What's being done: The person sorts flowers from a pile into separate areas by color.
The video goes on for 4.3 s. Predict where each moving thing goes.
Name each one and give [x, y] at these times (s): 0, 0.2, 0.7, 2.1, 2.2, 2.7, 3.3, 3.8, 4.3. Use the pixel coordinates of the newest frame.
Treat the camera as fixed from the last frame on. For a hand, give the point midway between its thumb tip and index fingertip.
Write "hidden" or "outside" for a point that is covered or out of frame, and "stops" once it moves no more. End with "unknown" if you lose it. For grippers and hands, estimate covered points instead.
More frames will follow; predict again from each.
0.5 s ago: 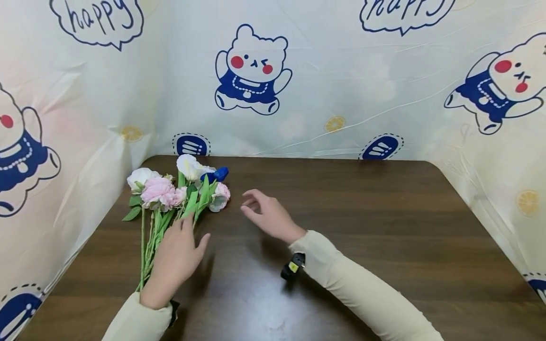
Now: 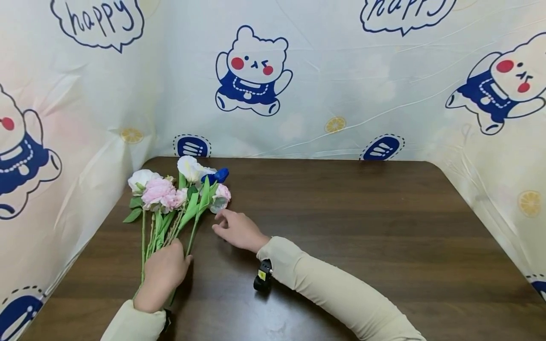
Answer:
blue tulip: [198, 216] [197, 217] [202, 212] [327, 161] [339, 161] [392, 178] [423, 209] [419, 213] [414, 215]
left hand: [176, 257] [177, 264] [188, 254] [316, 216] [327, 216] [325, 221] [236, 205] [187, 216] [167, 226]
right hand: [205, 224] [205, 228] [203, 235] [312, 197] [325, 195] [384, 203] [415, 225] [415, 232] [417, 219]

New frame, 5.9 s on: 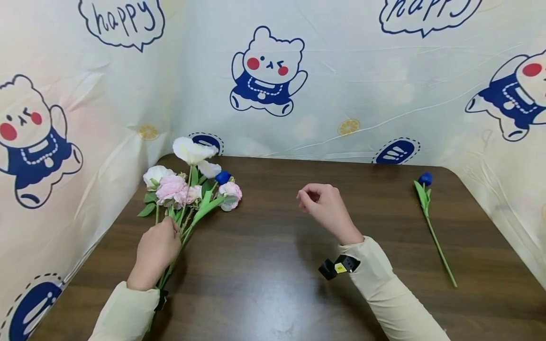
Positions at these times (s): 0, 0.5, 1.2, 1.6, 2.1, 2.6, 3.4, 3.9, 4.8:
white poppy with bare stem: [189, 185] [220, 165] [279, 164] [305, 168] [367, 180] [379, 198] [376, 204] stops
left hand: [166, 235] [214, 221] [268, 226] [283, 229] [237, 221] [178, 225] [171, 243] [150, 238] [147, 247]
right hand: [289, 199] [251, 205] [263, 206] [292, 203] [358, 206] [372, 221] [369, 227] [374, 218] [242, 218]

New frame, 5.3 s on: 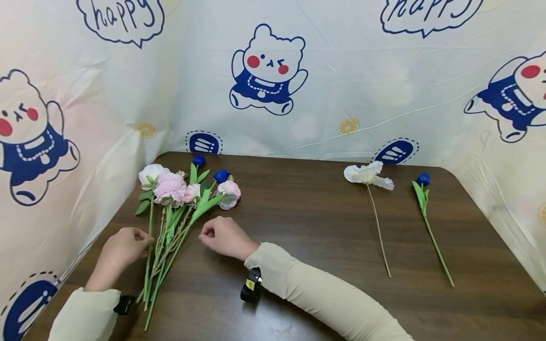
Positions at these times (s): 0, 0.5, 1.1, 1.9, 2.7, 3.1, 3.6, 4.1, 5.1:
pink flower sprig with bud: [171, 200] [171, 200] [170, 202] [170, 193] [170, 170] [217, 157] [295, 151] [389, 157] hidden
left hand: [141, 243] [143, 242] [153, 243] [155, 218] [181, 203] [234, 193] [300, 188] [288, 217] [171, 217]
right hand: [192, 241] [183, 244] [182, 245] [182, 238] [191, 224] [239, 208] [307, 201] [401, 206] unknown

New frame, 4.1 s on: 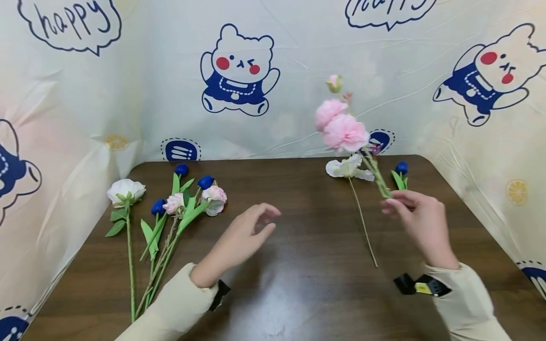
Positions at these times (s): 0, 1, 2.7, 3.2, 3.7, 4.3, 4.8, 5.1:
pink flower sprig with bud: [364, 152] hidden [425, 198] stops
white rose with leaves: [129, 226] [129, 226] [129, 226] [129, 226] [125, 227] [125, 222] [191, 206] [211, 200]
left hand: [269, 220] [149, 231] [159, 247] [137, 247] [117, 265] [117, 262] [185, 249] [207, 243]

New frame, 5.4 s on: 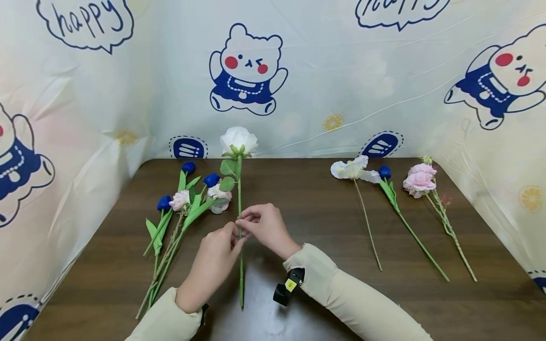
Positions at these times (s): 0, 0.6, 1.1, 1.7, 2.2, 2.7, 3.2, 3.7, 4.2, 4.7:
white rose with leaves: [240, 194] [269, 187] [334, 188] [347, 199] stops
blue tulip: [183, 189] [183, 189] [183, 189] [183, 189] [183, 189] [183, 189] [181, 189] [162, 199] [191, 179] [262, 180]
left hand: [233, 240] [223, 236] [157, 240] [145, 248] [143, 252] [137, 255] [149, 248] [141, 237] [179, 233] [240, 246]
right hand: [228, 223] [263, 217] [329, 208] [345, 218] [345, 220] [349, 209] [334, 205] [290, 204] [248, 200] [250, 195]

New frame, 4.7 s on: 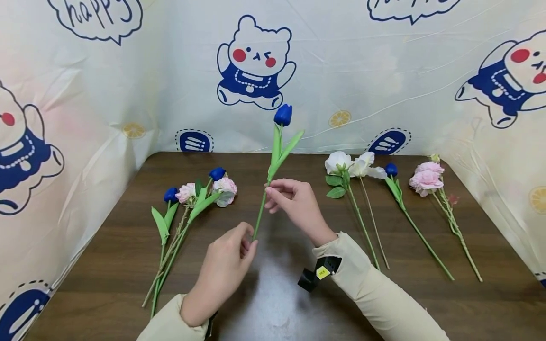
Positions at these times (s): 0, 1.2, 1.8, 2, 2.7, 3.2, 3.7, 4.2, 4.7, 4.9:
blue tulip: [270, 175] [395, 187] [406, 205] [404, 206] stops
pale pink rose sprig: [185, 214] [185, 214] [185, 214] [185, 214] [185, 214] [186, 214] [186, 214] [186, 215] [184, 207] [183, 203]
left hand: [246, 241] [176, 222] [158, 234] [157, 238] [154, 249] [166, 250] [167, 252] [169, 246] [169, 238] [167, 233]
right hand: [256, 190] [385, 199] [398, 209] [395, 211] [401, 206] [373, 194] [314, 202] [296, 207] stops

